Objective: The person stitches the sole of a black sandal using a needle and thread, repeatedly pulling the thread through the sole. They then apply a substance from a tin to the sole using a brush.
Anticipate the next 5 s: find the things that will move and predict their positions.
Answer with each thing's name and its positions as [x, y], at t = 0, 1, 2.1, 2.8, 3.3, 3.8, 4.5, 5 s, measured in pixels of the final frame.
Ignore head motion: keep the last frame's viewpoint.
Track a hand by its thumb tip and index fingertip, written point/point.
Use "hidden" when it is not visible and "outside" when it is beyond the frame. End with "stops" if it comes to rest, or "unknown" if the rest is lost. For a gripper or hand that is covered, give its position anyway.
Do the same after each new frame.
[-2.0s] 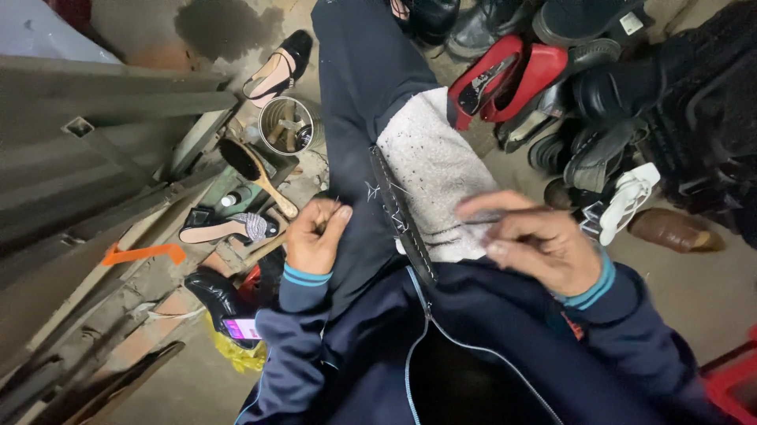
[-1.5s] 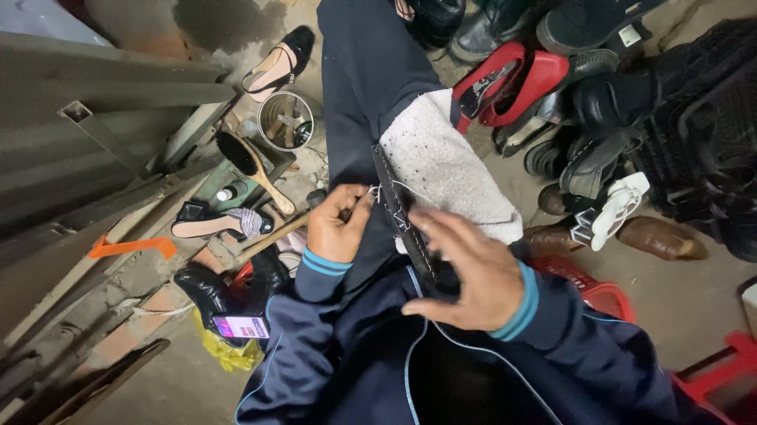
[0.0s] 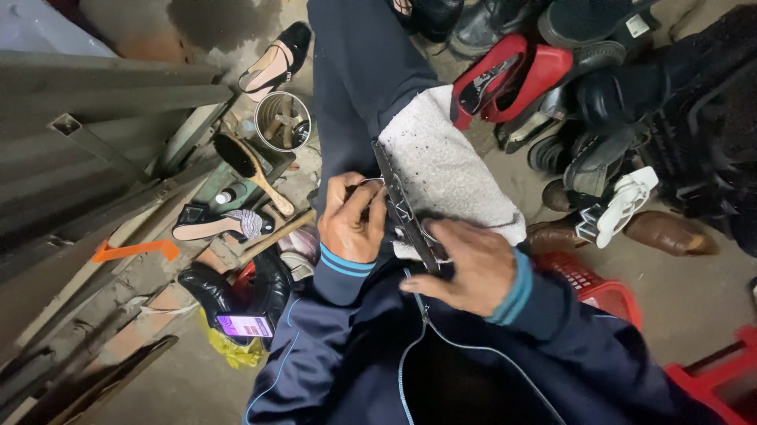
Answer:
black sandal with white stitching: [405, 207] [414, 211] [453, 185] [451, 187] [437, 206] [415, 218] [404, 230] [387, 226]
stitching awl needle: [364, 185] [388, 188] [414, 182] [422, 178] [402, 177] [373, 195] [371, 193] [366, 194]
white thread: [378, 181] [401, 201] hidden hidden hidden [415, 211] [407, 224] [389, 177]
left hand: [378, 188]/[381, 189] [390, 189]/[380, 207] [403, 205]/[412, 181] [413, 196]/[425, 177] [377, 206]/[401, 182] [338, 214]/[366, 193] [362, 204]/[372, 188] [362, 195]/[366, 194]
right hand: [400, 281]/[423, 227] [434, 294]/[440, 229] [502, 204]/[495, 208] [496, 213]/[490, 206] [453, 240]/[457, 193] [421, 254]/[413, 199] [401, 299]/[403, 211] [404, 188]/[395, 160]

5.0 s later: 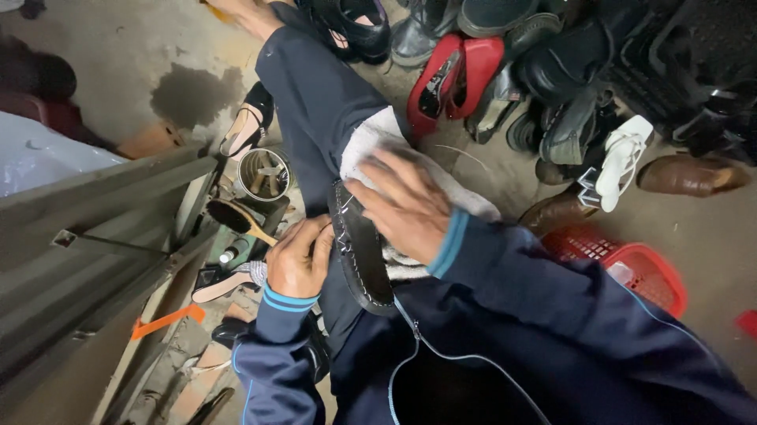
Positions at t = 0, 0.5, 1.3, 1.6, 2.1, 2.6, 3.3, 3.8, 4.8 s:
black sandal with white stitching: [361, 248] [362, 248] [356, 251] [340, 258] [367, 237] [386, 224] [379, 232] [390, 225] [418, 200]
stitching awl needle: [332, 224] [330, 225] [315, 241] [314, 241] [332, 235] [340, 212] [339, 217] hidden hidden
white thread: [349, 203] [350, 208] [338, 226] [329, 231] [350, 215] [351, 206] [372, 228] hidden hidden
left hand: [329, 225]/[334, 223] [335, 230]/[337, 219] [315, 247]/[314, 263] [324, 241]/[328, 254] [347, 231]/[351, 241] [348, 215]/[339, 222] [347, 217]/[349, 218] [360, 209]/[363, 212] [377, 224]/[382, 204]
right hand: [366, 209]/[349, 187] [359, 207]/[349, 200] [371, 234]/[360, 232] [391, 286]/[403, 281] [377, 270]/[370, 219] [401, 254]/[398, 213] [480, 206]/[475, 235] [407, 259]/[400, 215] [453, 215]/[442, 187]

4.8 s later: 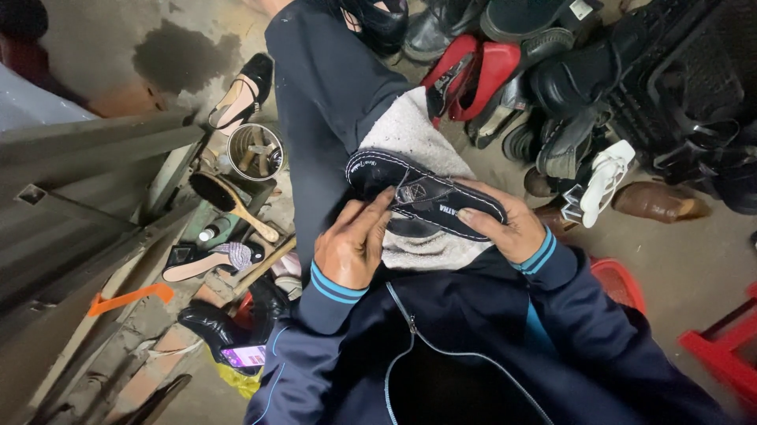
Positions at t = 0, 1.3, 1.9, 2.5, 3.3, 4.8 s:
black sandal with white stitching: [426, 195] [385, 228] [389, 231] [372, 241] [376, 243] [383, 238]
stitching awl needle: hidden [354, 215] hidden hidden [341, 226] hidden
left hand: [386, 214]/[393, 194] [328, 229]/[350, 219] [343, 225]/[364, 212] [344, 224]/[349, 217] [356, 240]/[351, 216] [364, 243]/[368, 243]
right hand: [460, 213]/[451, 185] [413, 279]/[385, 219] [398, 285]/[381, 217] [384, 212]/[374, 191] [383, 229]/[361, 205] [395, 287]/[388, 226]

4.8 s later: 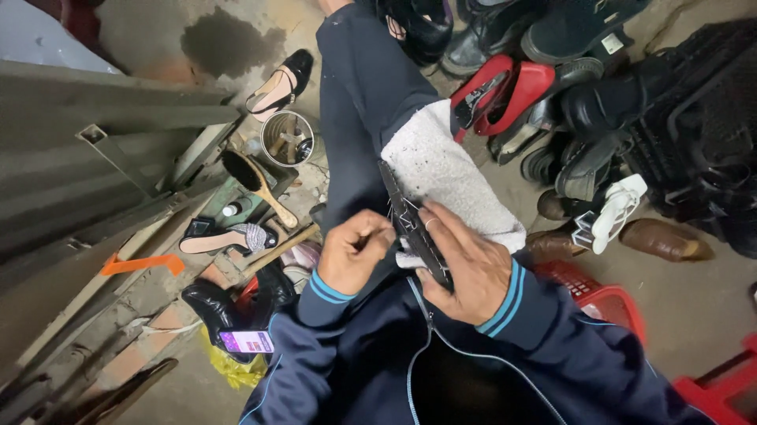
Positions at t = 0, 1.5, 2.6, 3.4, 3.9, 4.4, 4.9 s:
black sandal with white stitching: [414, 224] [411, 221] [421, 223] [491, 169] [494, 175] [543, 168] [482, 242]
stitching awl needle: hidden [379, 202] hidden [251, 305] [346, 291] [360, 290] [361, 293]
white thread: [408, 207] [446, 225] hidden hidden hidden hidden hidden
left hand: [390, 232]/[394, 232] [388, 202]/[388, 202] [399, 203]/[393, 204] [258, 308]/[265, 314] [354, 293]/[351, 285] [364, 295]/[362, 293] [365, 296]/[365, 298]
right hand: [419, 274]/[419, 214] [529, 235]/[506, 214] [428, 261]/[432, 229] [539, 212]/[561, 188] [515, 220]/[524, 193] [566, 220]/[609, 217] [535, 278]/[540, 297]

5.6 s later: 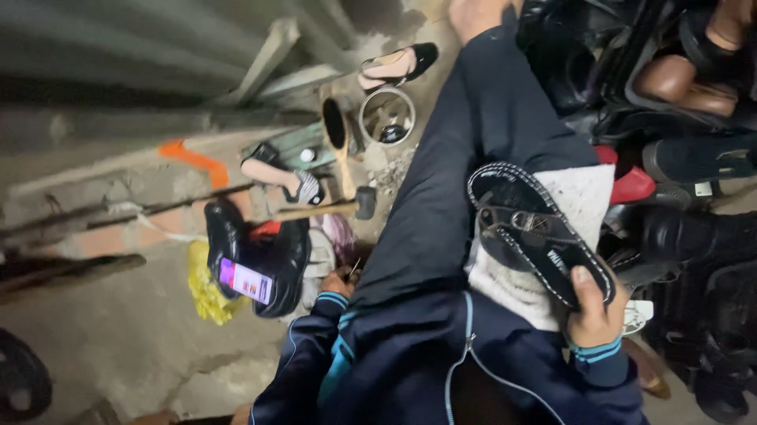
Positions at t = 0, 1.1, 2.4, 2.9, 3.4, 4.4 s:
black sandal with white stitching: [538, 234] [533, 254] [487, 206] [492, 224] [507, 258] [507, 240]
open metal can with yellow-green label: [387, 116] [392, 130] [377, 137] [387, 123] [395, 126] [461, 207]
left hand: [357, 273]/[355, 275] [372, 163]/[372, 153] [355, 158]/[356, 144] [376, 144]/[361, 132] [376, 156]/[365, 130] [405, 233]/[416, 175]
right hand: [578, 273]/[579, 257] [586, 272]/[588, 273] [548, 106]/[547, 89] [532, 210]/[536, 194] [571, 279]/[561, 291] [692, 317]/[708, 327]

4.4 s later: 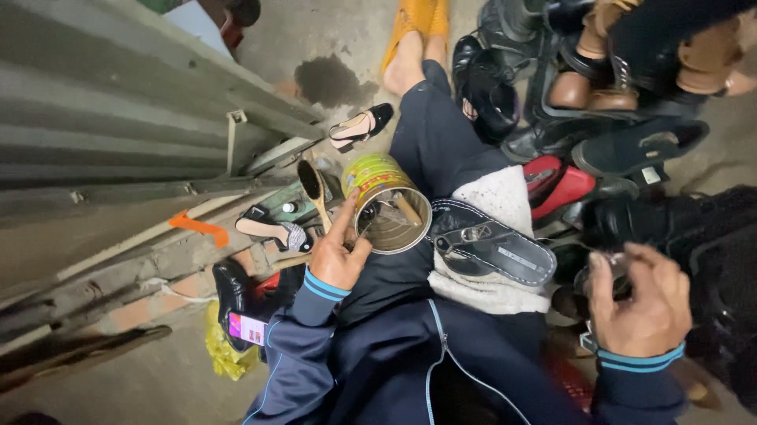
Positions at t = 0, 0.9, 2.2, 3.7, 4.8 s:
open metal can with yellow-green label: [386, 205] [383, 204] [380, 208] [345, 221] [364, 219]
round black shoe polish tin: hidden hidden hidden [467, 214] [361, 218]
wooden-handled tool: [406, 209] [403, 215] [417, 228] [345, 229] hidden
left hand: [358, 239]/[353, 191] [353, 238]/[352, 187] [361, 254]/[345, 209] [331, 258]/[311, 231] [357, 254]/[331, 219]
right hand: [599, 255]/[616, 261] [408, 242]/[401, 226] [374, 231]/[375, 211] [480, 229]/[478, 208] [368, 230]/[373, 208]

